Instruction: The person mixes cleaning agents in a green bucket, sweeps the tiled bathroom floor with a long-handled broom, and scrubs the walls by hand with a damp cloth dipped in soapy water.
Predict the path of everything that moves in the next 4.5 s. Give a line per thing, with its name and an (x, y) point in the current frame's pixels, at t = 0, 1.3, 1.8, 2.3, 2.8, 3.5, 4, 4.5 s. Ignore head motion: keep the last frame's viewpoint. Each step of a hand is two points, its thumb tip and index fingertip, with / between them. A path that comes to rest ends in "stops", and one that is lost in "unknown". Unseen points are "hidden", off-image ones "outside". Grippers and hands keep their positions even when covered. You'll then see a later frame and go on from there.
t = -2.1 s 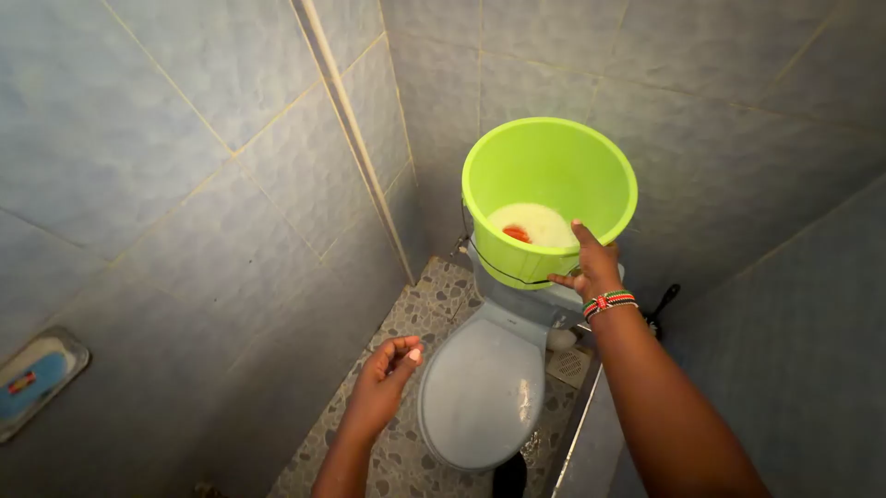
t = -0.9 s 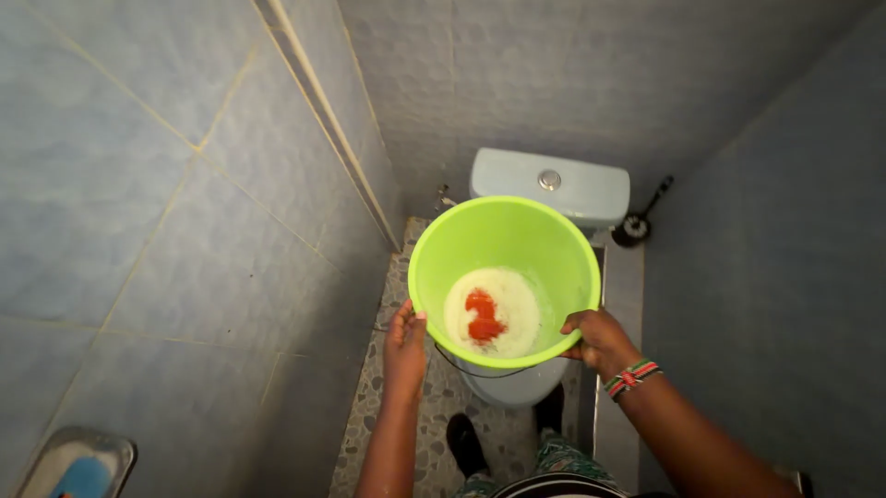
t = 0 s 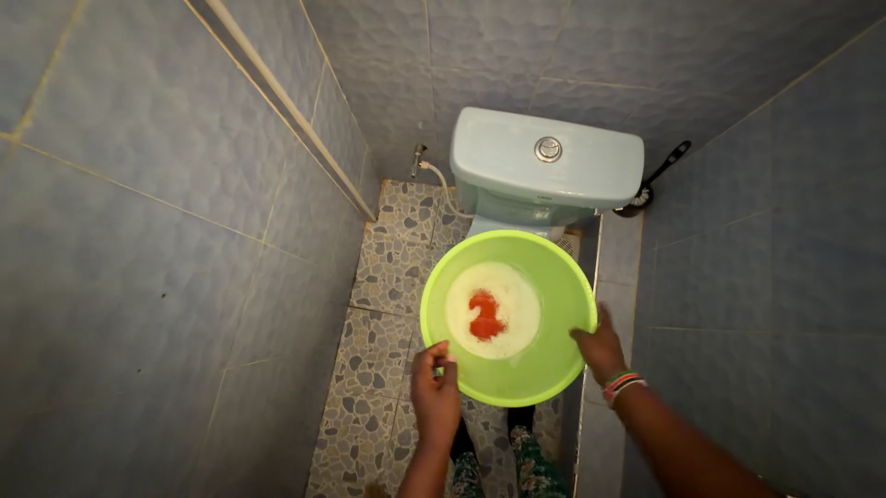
orange-red cloth: (485, 315) (480, 330) (501, 319) (514, 322) (511, 305) (496, 316) (478, 316) (344, 367)
left hand: (452, 361)/(445, 347) (447, 354)/(429, 326) (475, 322)/(500, 325) (498, 316)/(510, 310) (541, 350)/(540, 332) (532, 339)/(521, 327) (492, 325)/(472, 319) (387, 364)/(376, 365)
right hand: (571, 326)/(598, 296) (495, 346)/(483, 338) (520, 326)/(514, 332) (522, 294)/(510, 299) (504, 327)/(485, 313) (479, 287)/(474, 296) (504, 284)/(485, 287) (430, 389)/(439, 345)

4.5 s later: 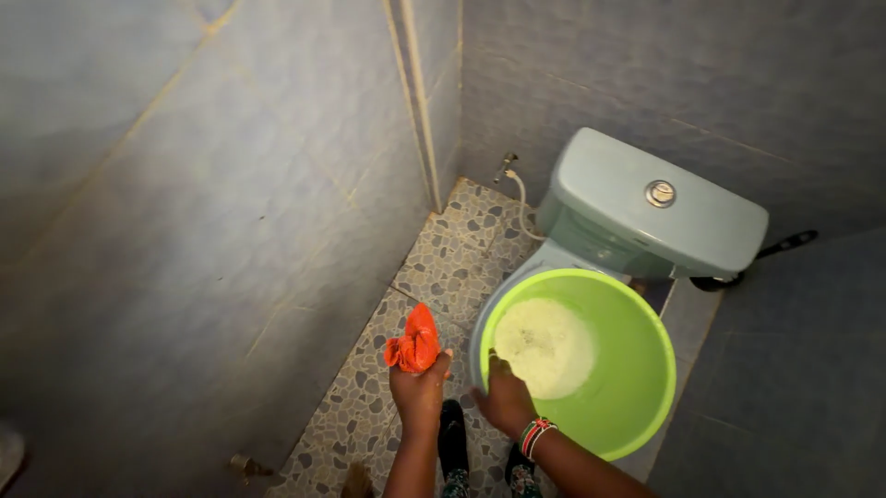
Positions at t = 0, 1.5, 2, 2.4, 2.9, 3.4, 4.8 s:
green plastic bucket: (577, 362) (338, 349) (367, 360) outside outside outside outside
orange-red cloth: (414, 342) (260, 439) (259, 477) outside outside outside outside
left hand: (447, 353)/(435, 350) (295, 449)/(271, 421) (296, 494)/(276, 460) outside outside outside outside
right hand: (474, 392)/(494, 352) (404, 320)/(391, 303) (402, 378)/(387, 355) outside/(434, 475) outside outside outside

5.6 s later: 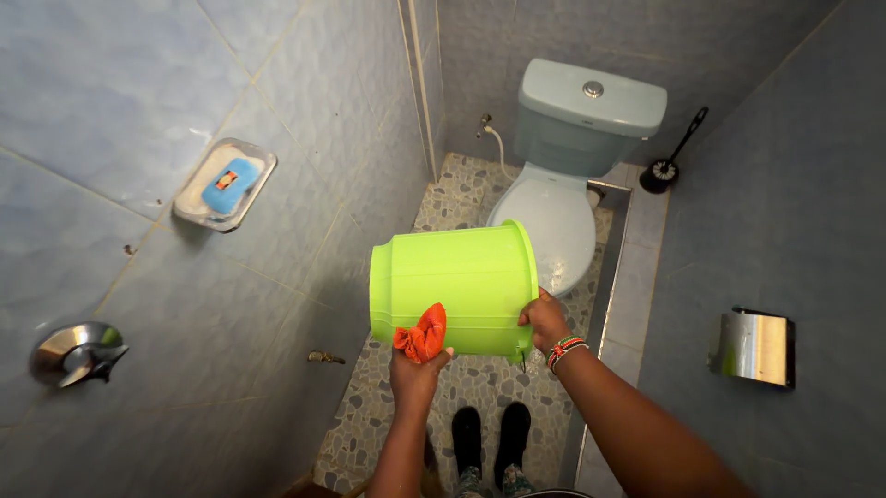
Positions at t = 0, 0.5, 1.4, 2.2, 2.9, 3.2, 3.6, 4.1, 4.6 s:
green plastic bucket: (454, 290) (441, 300) (425, 295) (405, 312) (396, 359) (381, 351) (384, 346) (383, 349) (393, 356)
orange-red cloth: (422, 335) (404, 323) (362, 318) (428, 316) (427, 359) (407, 354) (394, 346) (379, 349) (379, 349)
left hand: (449, 351)/(422, 331) (422, 350)/(392, 327) (360, 322)/(317, 333) (376, 374)/(346, 390) (374, 442)/(367, 444) (384, 417)/(377, 419) (346, 375)/(339, 372) (313, 334)/(312, 349) (323, 350)/(323, 354)
right hand: (521, 312)/(515, 286) (485, 314)/(481, 294) (448, 319)/(427, 314) (440, 309)/(425, 322) (413, 360)/(411, 365) (409, 359)/(408, 361) (418, 351)/(416, 352) stops

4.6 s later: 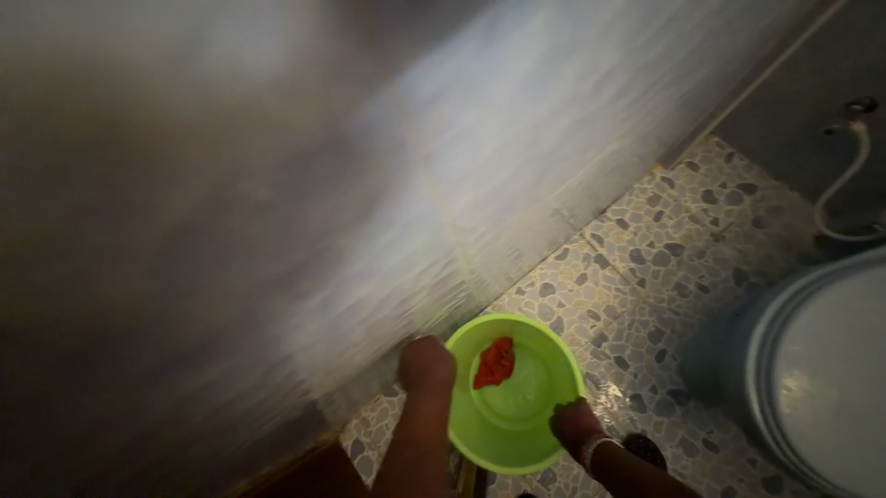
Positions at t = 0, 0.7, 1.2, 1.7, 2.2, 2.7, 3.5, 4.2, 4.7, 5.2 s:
green plastic bucket: (512, 393) (504, 379) (491, 354) stops
long-handled wooden broom: (468, 481) (468, 481) (468, 481) (468, 481) outside (220, 479) outside outside outside outside
left hand: (440, 355)/(436, 358) (425, 356)/(443, 374) (446, 375)/(455, 367) outside outside outside unknown
right hand: (559, 428)/(561, 427) (531, 445)/(527, 436) (527, 434)/(525, 422) outside outside unknown

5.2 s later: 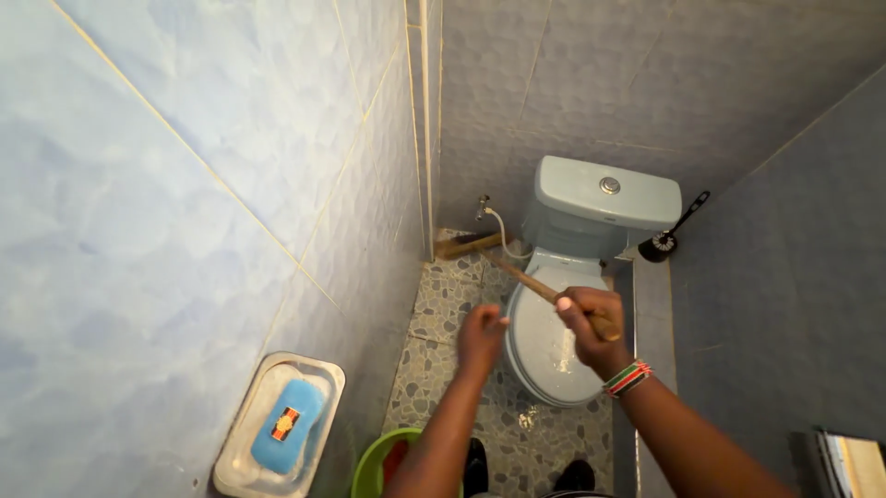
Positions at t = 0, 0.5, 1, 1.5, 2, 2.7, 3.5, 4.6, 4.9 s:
long-handled wooden broom: (540, 288) (580, 298) (569, 281) (573, 325) (548, 309) (579, 299) (580, 314) (555, 271) (550, 296)
left hand: (507, 322)/(494, 311) (584, 279)/(565, 302) (574, 272)/(565, 282) (562, 311)/(547, 334) (540, 297)/(530, 302) (561, 285)/(553, 303) (562, 298)/(547, 314) (555, 272)/(546, 275) (556, 297)/(542, 301)
right hand: (563, 301)/(568, 325) (617, 277)/(611, 308) (629, 269)/(617, 288) (643, 280)/(643, 315) (581, 315)/(580, 331) (664, 270)/(678, 309) (667, 264)/(666, 306) (579, 227)/(578, 255) (597, 260)/(599, 294)

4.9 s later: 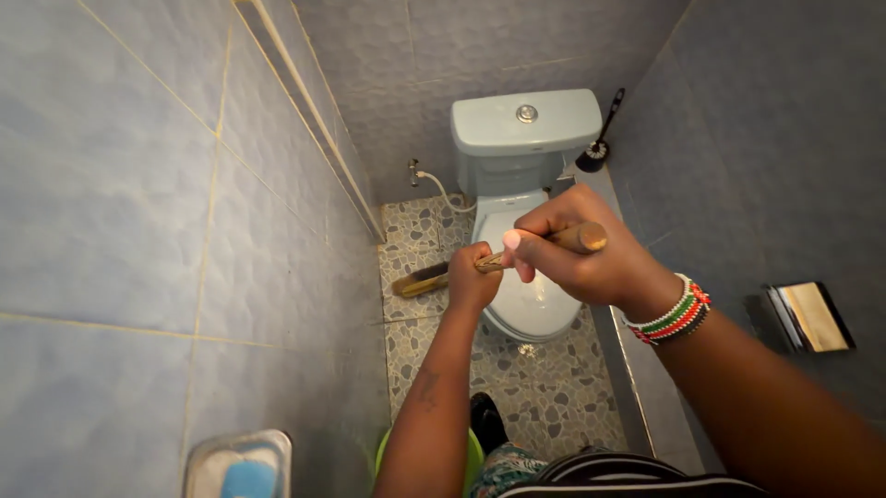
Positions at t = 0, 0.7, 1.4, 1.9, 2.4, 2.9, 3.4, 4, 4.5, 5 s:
long-handled wooden broom: (493, 261) (730, 427) outside (745, 480) outside outside outside outside outside (868, 397)
left hand: (500, 259)/(487, 269) (662, 397)/(655, 402) (857, 461)/(848, 465) (662, 439)/(657, 441) (824, 474)/(821, 478) outside outside (860, 349)/(825, 350) (859, 388)/(842, 383) (810, 375)/(796, 380)
right hand: (510, 241)/(525, 275) outside/(880, 496) outside outside outside outside outside outside outside outside

